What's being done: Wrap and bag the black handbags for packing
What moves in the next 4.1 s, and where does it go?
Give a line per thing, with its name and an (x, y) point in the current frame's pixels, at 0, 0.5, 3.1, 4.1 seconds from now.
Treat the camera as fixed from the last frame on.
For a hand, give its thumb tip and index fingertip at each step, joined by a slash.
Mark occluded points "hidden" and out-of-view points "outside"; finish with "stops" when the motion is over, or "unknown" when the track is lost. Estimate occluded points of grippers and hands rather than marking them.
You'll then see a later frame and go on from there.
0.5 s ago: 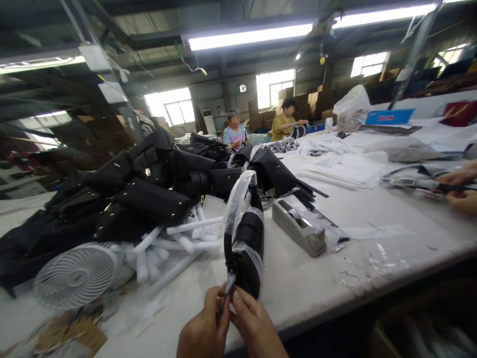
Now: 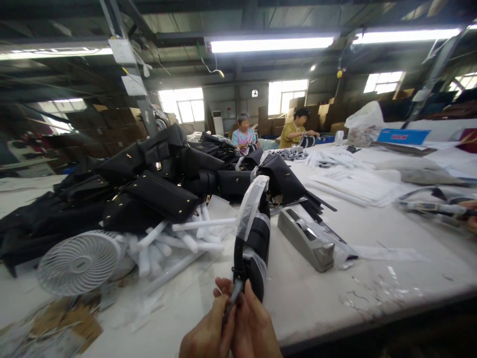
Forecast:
black handbag with white wrapping: (253, 249) (254, 257) (274, 251) (235, 289)
right hand: (249, 282)/(223, 284) (257, 303)/(251, 296) (312, 275)/(312, 258) (267, 235)/(264, 209)

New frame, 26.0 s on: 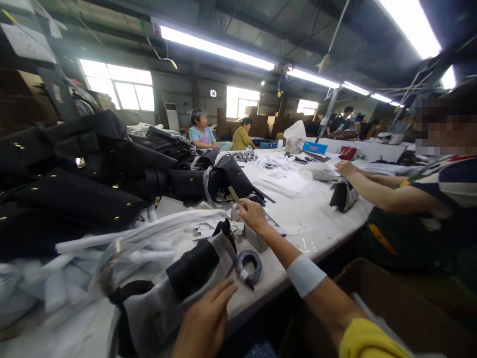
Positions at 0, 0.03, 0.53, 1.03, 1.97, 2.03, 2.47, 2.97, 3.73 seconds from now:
black handbag with white wrapping: (177, 288) (177, 288) (177, 288) (177, 288) (198, 255) (198, 253) (201, 250) (193, 260) hidden
coiled wrapped shoulder strap: (248, 267) (248, 267) (262, 264) (230, 263) (136, 262) (133, 264) (142, 257) (151, 250) (151, 250)
brown cardboard strip: (235, 196) (241, 198) (294, 262) (224, 300) (135, 269) (132, 271) (128, 275) (318, 176) (269, 188)
left hand: (217, 313)/(237, 293) (222, 304)/(242, 283) (268, 270)/(267, 265) (232, 286)/(227, 284) (136, 232)/(144, 240) (135, 233)/(145, 243) (146, 236)/(158, 241) (144, 230)/(162, 228) unknown
right hand: (236, 208)/(236, 206) (241, 209)/(240, 207) (293, 270)/(286, 276) (222, 315)/(215, 322) (123, 281)/(123, 288) (121, 284)/(119, 290) (122, 310)/(122, 302) (308, 185)/(303, 187) (268, 188)/(262, 193)

